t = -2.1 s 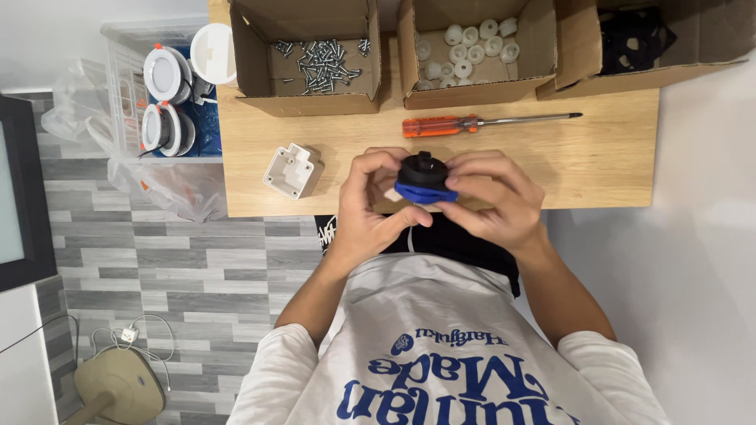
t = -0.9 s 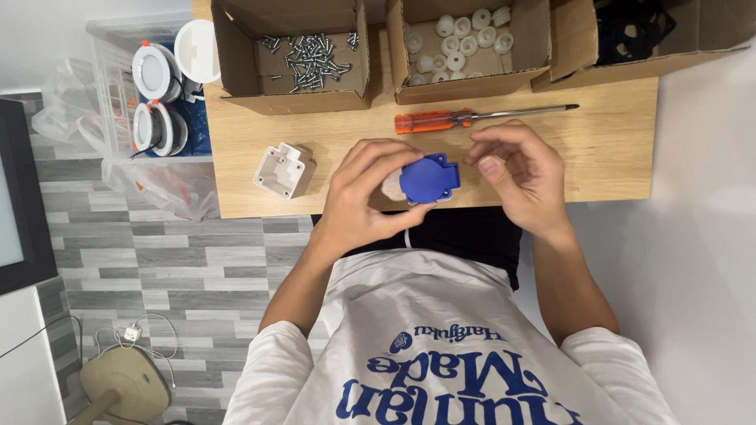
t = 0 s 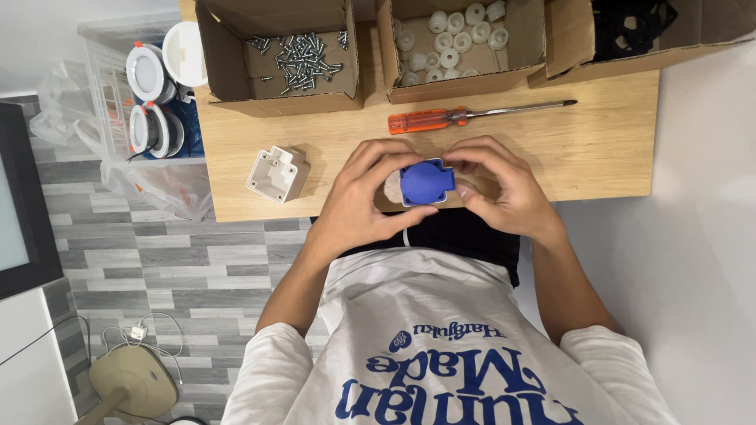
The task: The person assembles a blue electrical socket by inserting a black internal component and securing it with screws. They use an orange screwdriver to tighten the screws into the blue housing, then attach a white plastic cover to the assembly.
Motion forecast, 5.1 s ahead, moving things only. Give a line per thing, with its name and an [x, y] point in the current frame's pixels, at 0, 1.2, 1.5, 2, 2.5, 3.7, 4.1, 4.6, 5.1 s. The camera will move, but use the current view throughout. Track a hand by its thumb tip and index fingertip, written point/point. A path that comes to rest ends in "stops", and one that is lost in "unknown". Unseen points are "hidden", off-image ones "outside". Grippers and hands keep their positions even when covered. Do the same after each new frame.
blue socket cover with black insert: [425, 183] [427, 184] [427, 184] [427, 184] [426, 184] [415, 183] [415, 188] [416, 203] [403, 199]
white plastic socket housing: [422, 189] [419, 191] [419, 191] [419, 191] [420, 189] [411, 188] [412, 191] [418, 189] [401, 201]
white plastic gland nut: hidden hidden hidden hidden [494, 112] [452, 184] [452, 186] [446, 192] [440, 199]
left hand: [436, 208]/[426, 159] [443, 219]/[429, 154] [443, 222]/[424, 150] [443, 222]/[423, 152] [439, 212]/[422, 154] [434, 208]/[411, 151] [435, 213]/[414, 156] [435, 219]/[415, 174] [420, 230]/[405, 168]
right hand: [456, 185]/[446, 153] [419, 42]/[413, 26] [425, 47]/[428, 45] [436, 46]/[428, 41] [484, 136]/[500, 112] [457, 189]/[451, 175] [454, 189]/[454, 178] [454, 174]/[452, 187] [440, 210]/[444, 191]

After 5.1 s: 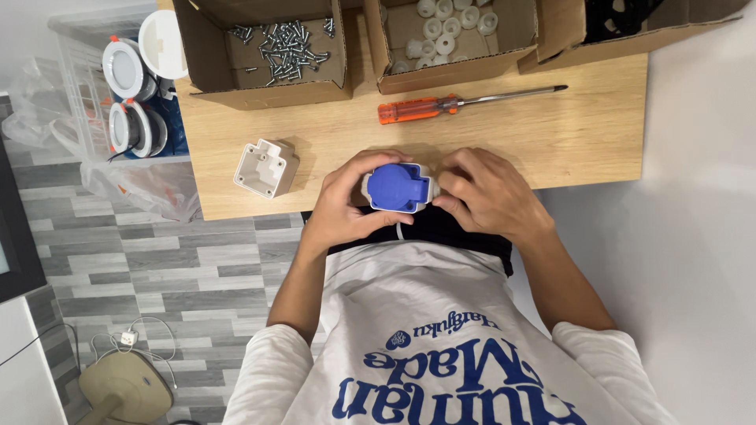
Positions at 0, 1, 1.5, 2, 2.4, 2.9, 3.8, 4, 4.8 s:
blue socket cover with black insert: [396, 188] [403, 191] [403, 186] [408, 179] [402, 154] stops
white plastic socket housing: [393, 190] [399, 190] [396, 190] [401, 184] [398, 160] stops
orange screwdriver: [451, 104] [451, 104] [466, 118] [480, 42] [349, 38] [346, 38] [554, 114] [540, 128] [553, 129]
small silver screw: hidden hidden hidden hidden hidden hidden [366, 103] [360, 119] [363, 129]
left hand: [414, 219]/[397, 156] [421, 209]/[403, 161] [418, 212]/[406, 163] [424, 207]/[410, 155] [411, 177]/[399, 130] [409, 177]/[398, 132] [371, 104]/[364, 75] [372, 112]/[372, 93] [368, 122]/[372, 110]
right hand: [434, 199]/[437, 179] [427, 138]/[425, 113] [463, 137]/[463, 85] [512, 60]/[540, 12] [364, 55]/[380, 54] [365, 56]/[379, 34] [617, 142]/[655, 106] [599, 159]/[752, 126] [621, 151]/[632, 124]

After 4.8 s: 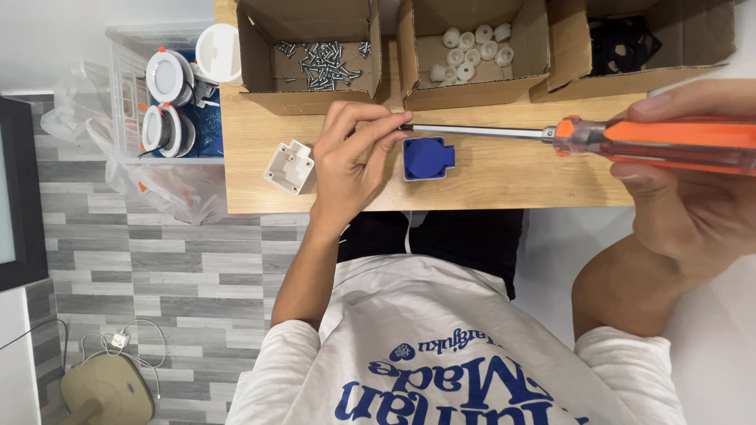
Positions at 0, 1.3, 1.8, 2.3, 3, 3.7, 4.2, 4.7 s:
orange screwdriver: [569, 136] [496, 107] [483, 95] [482, 99] [484, 113] [486, 103] [482, 109] [474, 115]
small silver screw: [400, 126] [449, 139] stops
left hand: [402, 125]/[408, 113] [463, 187]/[447, 138] [463, 185]/[444, 137] [463, 184]/[445, 138] [462, 186]/[439, 140] [462, 184]/[445, 140] [461, 184]/[438, 147] [462, 182]/[444, 140]
right hand: [630, 152]/[639, 132] [530, 94]/[547, 14] [461, 83]/[491, 16] [496, 86]/[460, 32] [430, 73]/[471, 32] [452, 101]/[486, 39] [423, 113]/[477, 47] [477, 114]/[476, 35]

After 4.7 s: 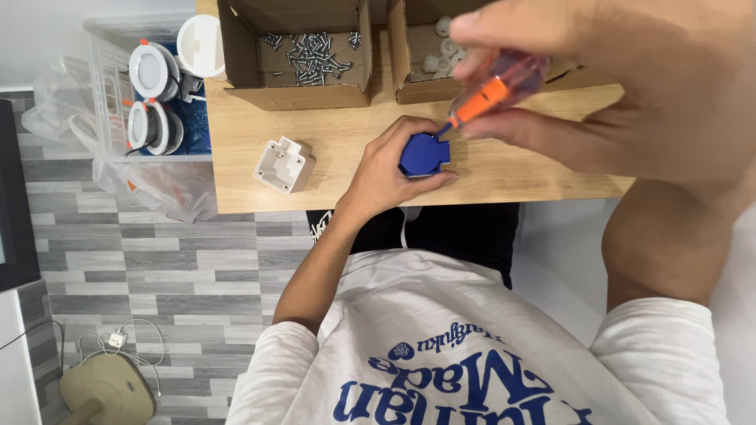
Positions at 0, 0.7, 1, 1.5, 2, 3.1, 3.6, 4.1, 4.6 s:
orange screwdriver: [467, 110] [466, 102] [469, 124] [468, 95] [464, 113] [461, 114] [469, 105] [449, 108] [468, 120]
right hand: [470, 109]/[468, 24] [456, 105]/[441, 34] [501, 109]/[433, 82] [398, 87]/[432, 15] [473, 128]/[416, 55] [498, 113]/[423, 61] [416, 112]/[423, 57] [400, 109]/[422, 55] [503, 95]/[440, 102]

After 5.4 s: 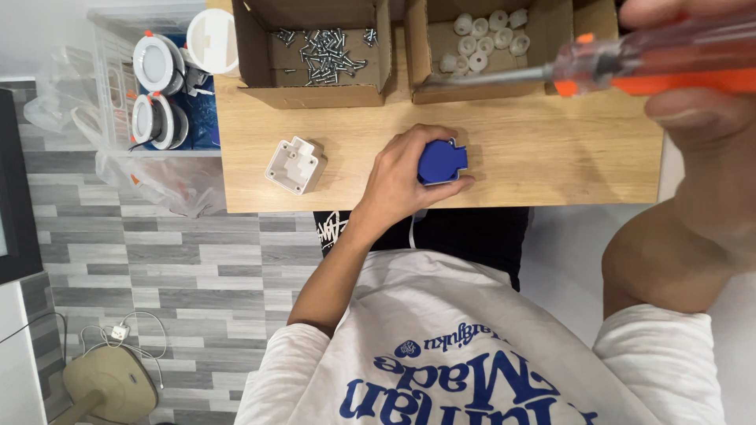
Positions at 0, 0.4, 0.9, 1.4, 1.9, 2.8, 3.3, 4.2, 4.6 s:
orange screwdriver: [573, 71] [422, 12] [409, 18] [514, 29] [601, 84] [582, 100] [577, 129] [557, 138] [529, 133]
small silver screw: hidden hidden hidden [372, 43] [390, 99] [402, 112] [436, 149] [475, 164] [472, 162]
left hand: [473, 180]/[448, 137] [477, 184]/[449, 135] [478, 183]/[449, 137] [435, 179]/[415, 143] [402, 115]/[378, 77] [407, 111]/[406, 99] [446, 163]/[446, 132] [471, 201]/[461, 138] [479, 200]/[468, 141]
right hand: [656, 92]/[639, 84] [425, 28]/[471, 5] [409, 24]/outside [557, 12]/[618, 9] [700, 97]/[708, 38] [665, 113]/[720, 68] [646, 130]/[665, 66] [580, 134]/[689, 52] [566, 139]/[601, 47]

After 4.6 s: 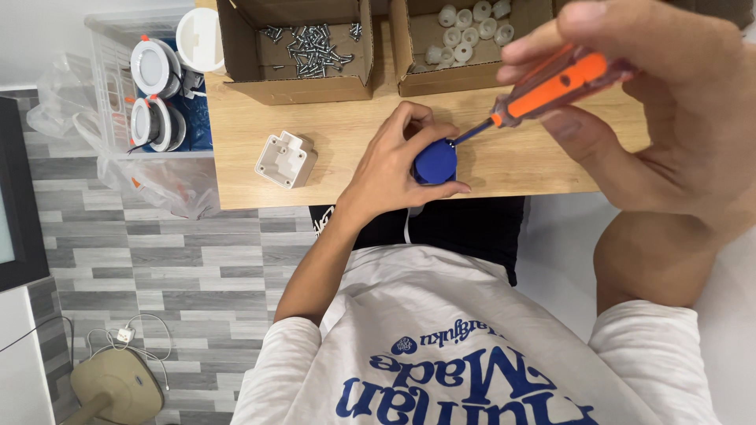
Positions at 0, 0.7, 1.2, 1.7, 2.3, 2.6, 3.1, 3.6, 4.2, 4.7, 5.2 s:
orange screwdriver: [506, 112] [506, 101] [498, 100] [507, 94] [490, 110] [494, 113] [492, 135] [504, 114] [495, 150] [493, 121] [487, 127]
right hand: [544, 116]/[569, 20] [446, 117]/[519, 12] [505, 112]/[519, 43] [446, 125]/[523, 12] [476, 121]/[506, 16] [421, 126]/[494, 30] [536, 138]/[517, 56] [448, 93]/[537, 11] [577, 136]/[503, 111] [451, 104]/[503, 45] [543, 126]/[507, 57]

